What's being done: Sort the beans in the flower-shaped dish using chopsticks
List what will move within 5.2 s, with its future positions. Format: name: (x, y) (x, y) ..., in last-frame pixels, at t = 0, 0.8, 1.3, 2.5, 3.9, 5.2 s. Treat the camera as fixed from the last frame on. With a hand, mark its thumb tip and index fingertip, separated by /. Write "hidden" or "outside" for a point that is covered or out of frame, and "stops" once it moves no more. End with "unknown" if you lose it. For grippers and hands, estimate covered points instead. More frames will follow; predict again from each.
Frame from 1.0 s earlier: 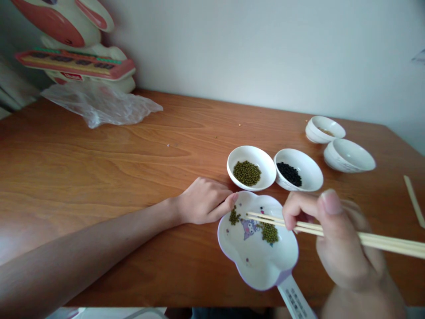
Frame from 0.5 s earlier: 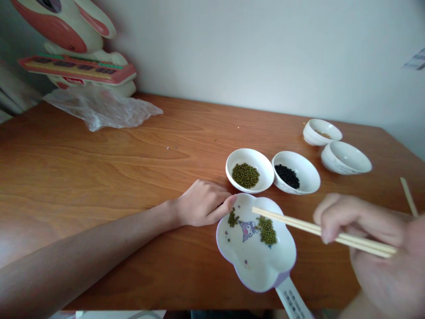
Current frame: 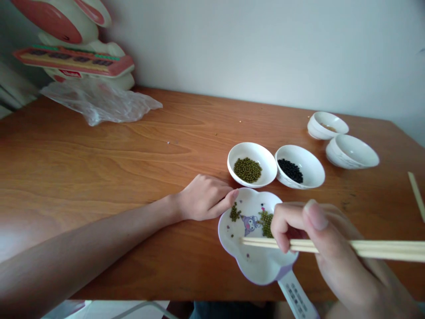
pair of wooden chopsticks: (332, 247) (330, 231) (334, 228) (332, 235) (333, 241) (330, 244)
right hand: (301, 208)/(292, 258) (295, 196)/(289, 245) (328, 191)/(298, 232) (303, 197)/(287, 235) (308, 205)/(291, 246) (294, 208)/(287, 247)

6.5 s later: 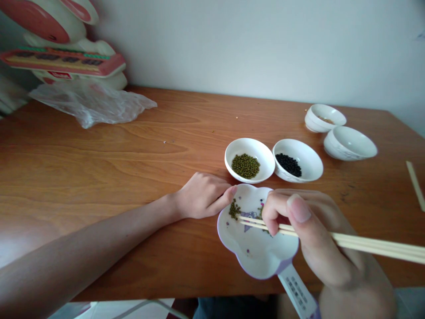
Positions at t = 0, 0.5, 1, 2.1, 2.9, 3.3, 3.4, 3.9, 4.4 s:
right hand: (288, 203)/(283, 241) (297, 203)/(287, 245) (303, 202)/(289, 244) (299, 200)/(284, 237) (293, 201)/(284, 237) (308, 198)/(292, 238) (305, 199)/(291, 240) (298, 203)/(290, 239) (296, 205)/(289, 242)

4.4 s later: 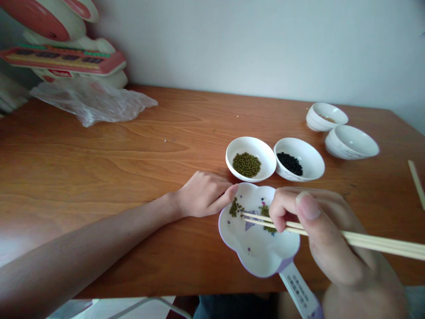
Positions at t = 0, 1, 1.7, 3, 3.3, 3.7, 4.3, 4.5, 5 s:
pair of wooden chopsticks: (329, 234) (328, 233) (352, 204) (344, 226) (337, 232) (342, 244) (333, 240) (342, 245) (389, 312)
right hand: (299, 203)/(291, 240) (296, 199)/(290, 236) outside/(361, 219) (379, 203)/(323, 223) (361, 215)/(324, 236) (351, 222)/(323, 238) (340, 224)/(317, 233) (353, 227)/(319, 230) (367, 259)/(315, 271)

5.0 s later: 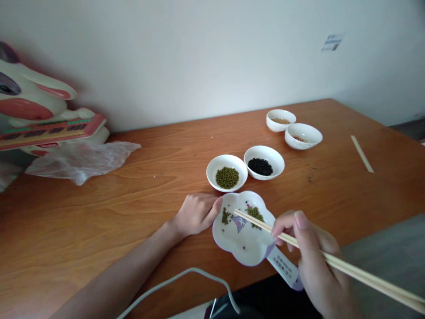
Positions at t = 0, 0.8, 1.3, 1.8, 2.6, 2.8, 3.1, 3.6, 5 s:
pair of wooden chopsticks: (315, 254) (281, 258) (284, 248) (281, 249) (295, 210) (294, 214) (286, 241) (294, 261) hidden
right hand: (299, 226)/(279, 246) (275, 231)/(259, 250) (285, 227)/(267, 242) (279, 227)/(264, 242) (313, 192)/(277, 205) (344, 213)/(294, 220) (309, 233)/(288, 248) (287, 239)/(272, 252) unknown

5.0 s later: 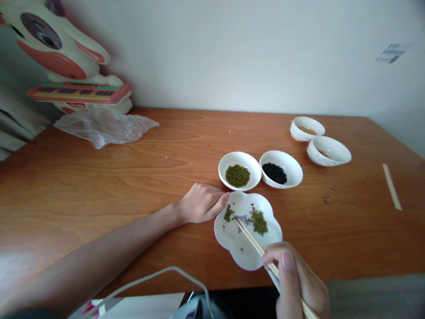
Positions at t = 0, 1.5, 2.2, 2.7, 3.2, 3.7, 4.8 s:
pair of wooden chopsticks: hidden (279, 275) (314, 249) (301, 261) (289, 273) (289, 273) (312, 248)

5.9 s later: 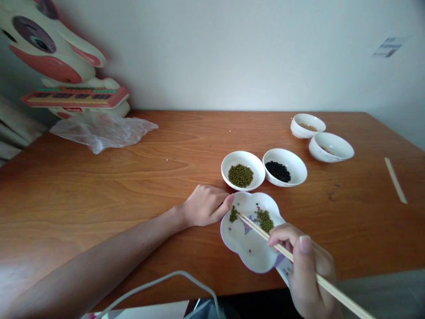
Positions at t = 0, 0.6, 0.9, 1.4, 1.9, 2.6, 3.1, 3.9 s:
pair of wooden chopsticks: (302, 266) (322, 246) (333, 243) (318, 272) (340, 291) (333, 284) (332, 285) (343, 280)
right hand: (299, 241)/(271, 249) outside/(319, 253) (396, 240)/(303, 220) (315, 238)/(278, 248) (354, 284)/(300, 273) (328, 258)/(294, 265) (324, 257)/(293, 265) (393, 282)/(311, 264)

